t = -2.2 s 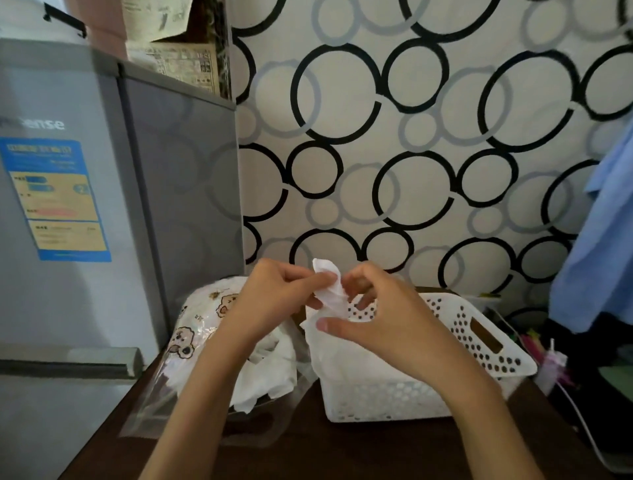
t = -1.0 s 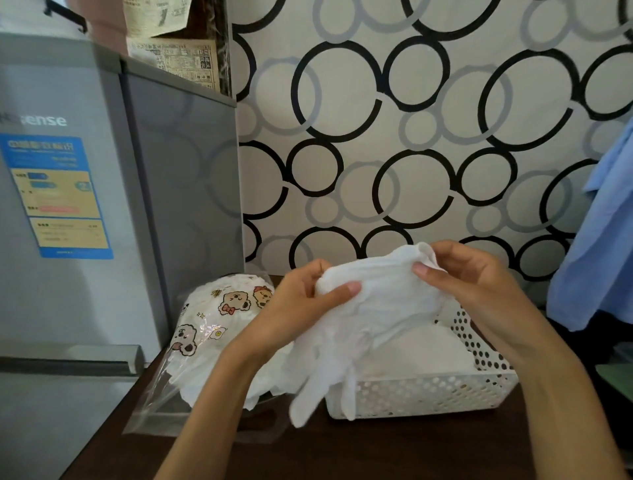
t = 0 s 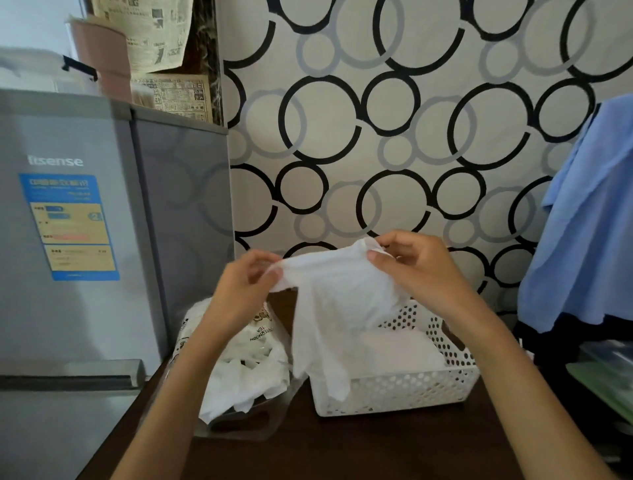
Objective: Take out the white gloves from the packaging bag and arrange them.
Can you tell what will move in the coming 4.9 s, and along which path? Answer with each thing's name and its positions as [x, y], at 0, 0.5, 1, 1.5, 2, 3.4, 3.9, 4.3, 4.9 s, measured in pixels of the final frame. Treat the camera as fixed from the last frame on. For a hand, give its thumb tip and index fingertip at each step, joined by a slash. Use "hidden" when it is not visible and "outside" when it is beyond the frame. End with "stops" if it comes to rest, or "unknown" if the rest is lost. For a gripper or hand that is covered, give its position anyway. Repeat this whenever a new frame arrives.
white glove: [336, 302] [358, 321] [378, 337] [383, 344] [379, 348] [308, 358] stops
white glove: hidden hidden hidden hidden hidden [219, 382] [222, 382] [237, 377] [237, 390]
clear plastic bag with bear print: [237, 361] [237, 361] [237, 361] [237, 361] [237, 361] [216, 349] [199, 360] [204, 360] [204, 366]
left hand: [280, 265]/[286, 262] [317, 286]/[322, 289] [363, 298]/[364, 298] [326, 345]/[327, 341] [334, 376]/[328, 363] [213, 352]/[217, 352] [211, 353]/[209, 345] [225, 380]/[233, 353] [242, 360]/[240, 341]
right hand: [365, 250]/[360, 248] [390, 299]/[385, 295] [421, 321]/[420, 312] [423, 325]/[419, 309] [404, 375]/[383, 335] [251, 389]/[236, 367] [236, 380]/[237, 370] [257, 358]/[268, 354] [272, 380]/[273, 371]

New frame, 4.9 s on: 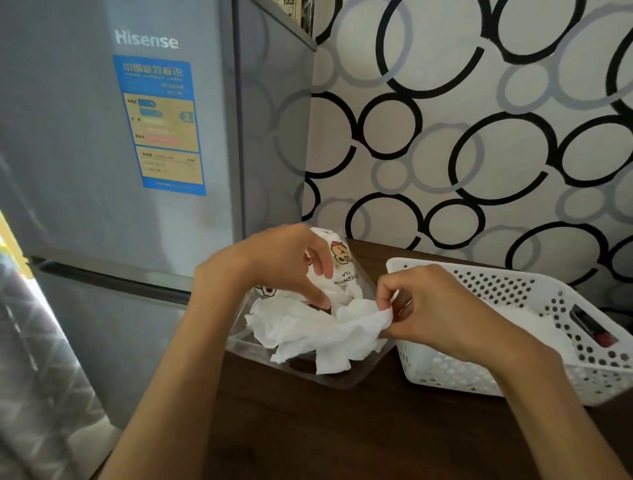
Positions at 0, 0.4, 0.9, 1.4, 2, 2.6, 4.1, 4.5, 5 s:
white glove: [331, 335] [343, 346] [347, 274] [390, 272] [419, 275] [448, 270] [485, 301] [501, 316] [506, 321]
left hand: [337, 303]/[335, 282] [374, 331]/[365, 315] [345, 211]/[342, 222] [376, 223]/[374, 237] [388, 217]/[389, 230] [461, 242]/[439, 236] [431, 260]/[423, 264] [455, 272]/[454, 261] [453, 348]/[425, 317]
right hand: [371, 332]/[379, 323] [383, 294]/[387, 290] [393, 256]/[401, 239] [403, 235]/[392, 243] [426, 250]/[419, 244] [470, 222]/[453, 223] [520, 296]/[516, 287] [542, 299]/[542, 283] [505, 361]/[480, 312]

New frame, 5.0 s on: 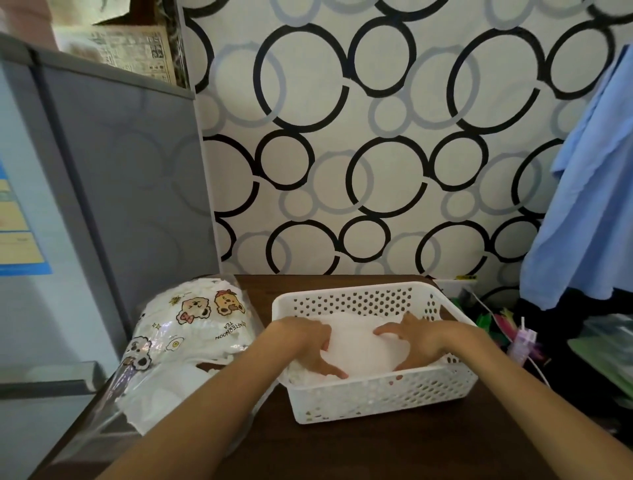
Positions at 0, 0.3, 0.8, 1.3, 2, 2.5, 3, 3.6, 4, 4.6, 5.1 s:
white glove: [356, 346] [327, 358] stops
white glove: hidden hidden [166, 404] [153, 408] [176, 423] [203, 406] [227, 342] [236, 316] [198, 348] [227, 338] [298, 315]
clear plastic bag with bear print: [173, 356] [173, 356] [189, 351] [172, 365] [164, 369] [189, 356] [171, 366] stops
left hand: [343, 373]/[323, 345] [325, 332]/[324, 322] [187, 353]/[186, 354] [188, 351]/[180, 343] [201, 343]/[208, 345] [195, 399]/[202, 344] [204, 368]/[228, 291] [211, 281]/[220, 286] [237, 276]/[250, 290] [259, 266]/[271, 279] [288, 275]/[281, 292]
right hand: [390, 373]/[371, 328] [388, 345]/[375, 320] [202, 404]/[189, 378] [203, 402]/[207, 396] [189, 389]/[185, 378] [195, 383]/[192, 375] [263, 289]/[245, 289] [283, 271]/[264, 271] [236, 307]/[241, 239] [290, 299]/[282, 275] [361, 272]/[352, 268]

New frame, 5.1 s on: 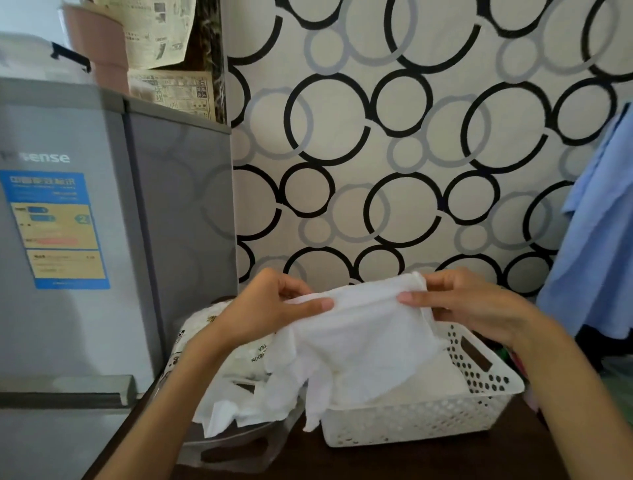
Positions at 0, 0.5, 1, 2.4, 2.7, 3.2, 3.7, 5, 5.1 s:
white glove: [356, 336] [360, 280] [380, 353] [373, 377] stops
white glove: [235, 406] [235, 406] [235, 406] [235, 406] [235, 406] [223, 401] [271, 373] [320, 338] [324, 344]
clear plastic bag with bear print: [232, 376] [232, 376] [232, 376] [232, 376] [232, 376] [212, 375] [222, 376] stops
left hand: [333, 301]/[325, 315] [286, 251]/[297, 263] [354, 316]/[347, 320] [294, 344]/[300, 310] [229, 408]/[241, 374] [227, 361]/[233, 366] [242, 348]/[260, 328] [254, 261]/[276, 272] [289, 290]/[294, 268]
right hand: [400, 301]/[389, 296] [398, 235]/[396, 272] [429, 320]/[425, 330] [383, 352]/[373, 314] [264, 382]/[253, 369] [254, 388]/[242, 376] [270, 329]/[264, 337] [314, 317]/[305, 307] [315, 321]/[297, 308]

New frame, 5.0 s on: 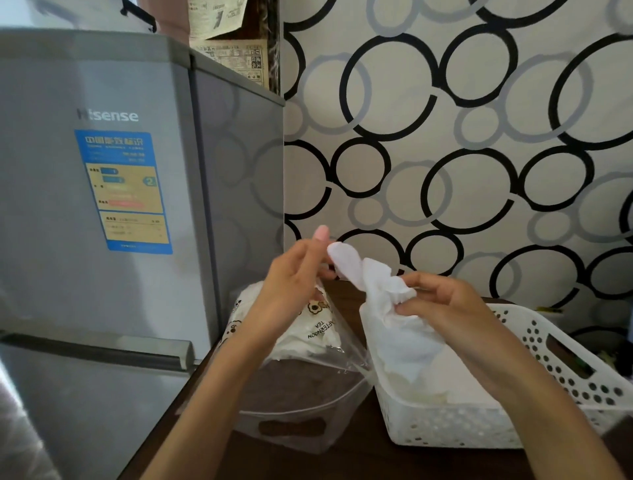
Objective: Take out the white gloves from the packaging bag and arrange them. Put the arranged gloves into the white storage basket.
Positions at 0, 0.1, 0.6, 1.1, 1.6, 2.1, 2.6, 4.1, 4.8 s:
white glove: [398, 322] [402, 329] [419, 335] [439, 289] [407, 290] [447, 358] [466, 370] stops
clear plastic bag with bear print: [292, 356] [292, 356] [292, 356] [292, 356] [292, 356] [292, 356] [292, 356] [259, 392] [259, 399]
left hand: [327, 230]/[345, 245] [368, 264]/[364, 242] [389, 314]/[392, 313] [373, 242]/[386, 262] [372, 213]/[379, 224] [447, 301]/[433, 297] [465, 356]/[452, 315] [256, 288]/[249, 310] [263, 243]/[250, 247]
right hand: [389, 299]/[381, 285] [390, 303]/[372, 286] [407, 279]/[403, 276] [484, 208]/[466, 225] [475, 212]/[452, 219] [515, 306]/[509, 306] [514, 320]/[512, 296] [310, 416]/[298, 397] [340, 462]/[327, 447]

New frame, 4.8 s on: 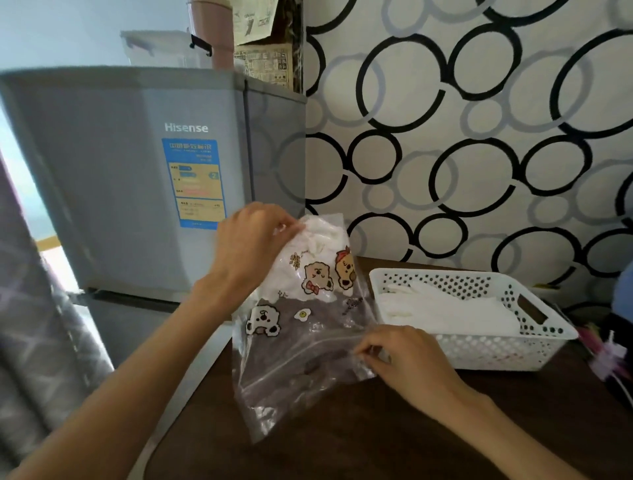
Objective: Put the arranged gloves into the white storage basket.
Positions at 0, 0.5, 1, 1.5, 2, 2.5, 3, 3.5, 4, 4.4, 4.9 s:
white glove: hidden hidden hidden hidden hidden hidden hidden hidden [313, 354] [318, 357] [320, 318]
clear plastic bag with bear print: [302, 319] [300, 357] [294, 341] [280, 346] [287, 345] [299, 350] [301, 343] [297, 335] [310, 332] [302, 334] [309, 308]
left hand: [304, 220]/[294, 223] [282, 255]/[271, 266] [280, 290]/[274, 286] [287, 295]/[278, 316] [287, 319]/[291, 315] [299, 328]/[291, 298] [293, 306]/[291, 302] [290, 308]/[287, 293] [301, 311]/[297, 294] [305, 363]/[300, 302] [299, 324]/[307, 283]
right hand: [353, 360]/[345, 353] [355, 358]/[343, 349] [326, 310]/[323, 293] [309, 331]/[304, 317] [305, 355]/[309, 320] [303, 313]/[292, 310] [333, 395]/[315, 349] [314, 355]/[306, 343] [332, 376]/[319, 354] [326, 344]/[319, 334] [331, 321]/[326, 312]

